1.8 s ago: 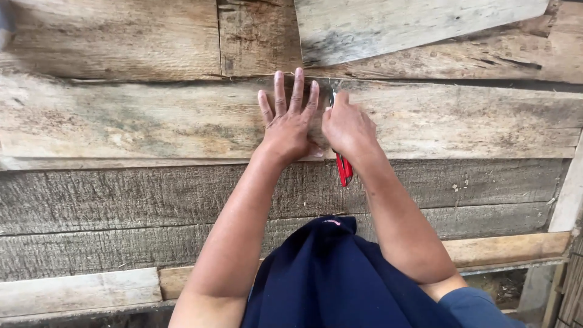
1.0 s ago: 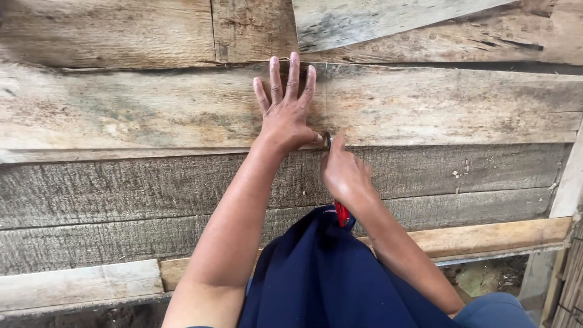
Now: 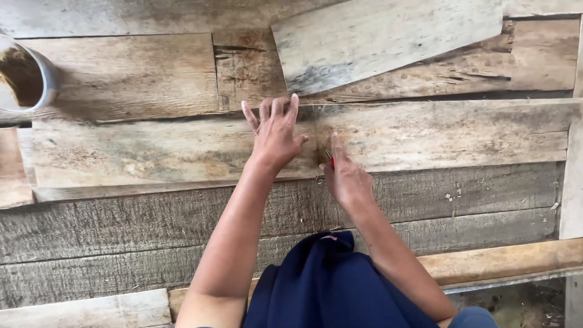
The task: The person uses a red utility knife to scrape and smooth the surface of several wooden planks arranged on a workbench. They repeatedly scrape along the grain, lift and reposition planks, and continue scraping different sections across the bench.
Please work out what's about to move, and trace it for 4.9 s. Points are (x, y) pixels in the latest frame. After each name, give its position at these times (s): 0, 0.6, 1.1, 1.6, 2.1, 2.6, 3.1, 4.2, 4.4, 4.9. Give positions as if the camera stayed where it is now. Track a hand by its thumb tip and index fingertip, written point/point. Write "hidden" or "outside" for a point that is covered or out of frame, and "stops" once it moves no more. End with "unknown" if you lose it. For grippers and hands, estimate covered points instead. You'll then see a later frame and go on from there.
red utility knife: (333, 166) (334, 166) (331, 163) (335, 163) (335, 165) (395, 175) (467, 181) (520, 183) (528, 180) (537, 181)
long veneer sheet with dark greenish stains: (175, 150) (181, 151) (166, 147) (119, 154) (182, 32) (270, 4) stops
shorter tan veneer sheet with brown speckles: (446, 136) (446, 136) (446, 136) (446, 136) (446, 136) (446, 136) (444, 136) (450, 138) (431, 138) (436, 138)
left hand: (305, 142)/(295, 99) (247, 184)/(236, 178) (247, 183)/(233, 178) (276, 185)/(277, 182) (298, 79)/(298, 82) (318, 124)/(315, 106) (323, 138)/(329, 119) (329, 140)/(333, 113) (425, 131)/(440, 111) (489, 109)/(478, 101)
right hand: (328, 172)/(338, 139) (321, 170)/(334, 136) (318, 169)/(332, 137) (326, 168)/(334, 137) (322, 168)/(336, 134) (393, 154)/(389, 158) (487, 162)/(490, 162) (529, 161)/(532, 158) (531, 160)/(538, 157) (539, 161)/(542, 161)

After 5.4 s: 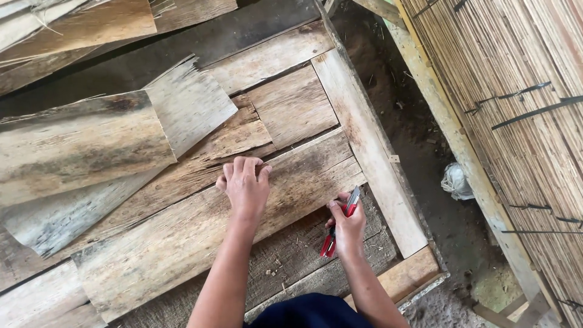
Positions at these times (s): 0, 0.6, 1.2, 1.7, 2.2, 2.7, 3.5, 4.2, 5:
red utility knife: (341, 222) (340, 218) (326, 198) (292, 189) (285, 195) (286, 194) (285, 195) (285, 196) (108, 291)
shorter tan veneer sheet with brown speckles: (223, 223) (221, 220) (220, 218) (215, 224) (211, 228) (215, 228) (205, 235) (202, 241) (164, 255)
left hand: (271, 171)/(259, 167) (270, 168)/(261, 164) (273, 168)/(263, 167) (180, 209)/(175, 201) (184, 211)/(177, 205) (185, 215)/(178, 207) (169, 222)/(157, 216) (123, 270)/(106, 260) (91, 276)/(82, 261)
right hand: (332, 204)/(340, 198) (331, 201)/(338, 195) (310, 194)/(317, 178) (273, 197)/(280, 166) (263, 206)/(271, 173) (264, 205)/(273, 172) (263, 204)/(273, 171) (265, 207)/(275, 174) (76, 279)/(95, 273)

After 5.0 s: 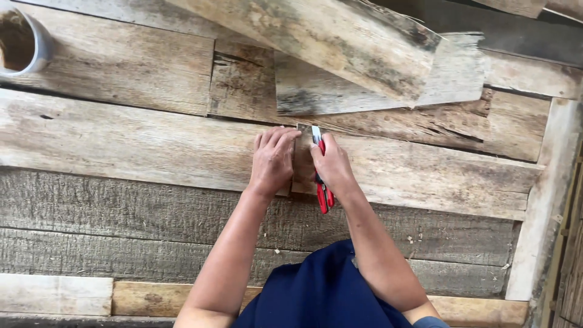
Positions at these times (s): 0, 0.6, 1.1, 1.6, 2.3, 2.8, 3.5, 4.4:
red utility knife: (322, 170) (312, 167) (309, 166) (305, 167) (305, 167) (307, 181) (306, 196) (306, 170)
shorter tan veneer sheet with brown speckles: (414, 173) (399, 168) stops
left hand: (290, 149)/(300, 134) (291, 143)/(295, 127) (356, 171)/(353, 164) (352, 160)/(349, 149) (344, 166)/(346, 153) (337, 171)/(343, 149) (334, 177)/(348, 148) (348, 162)/(348, 149)
right hand: (309, 146)/(315, 151) (301, 142)/(310, 145) (306, 142)/(314, 143) (302, 141)/(309, 144) (300, 147)/(308, 149) (302, 159)/(312, 157) (306, 197)/(312, 188) (300, 147)/(308, 147)

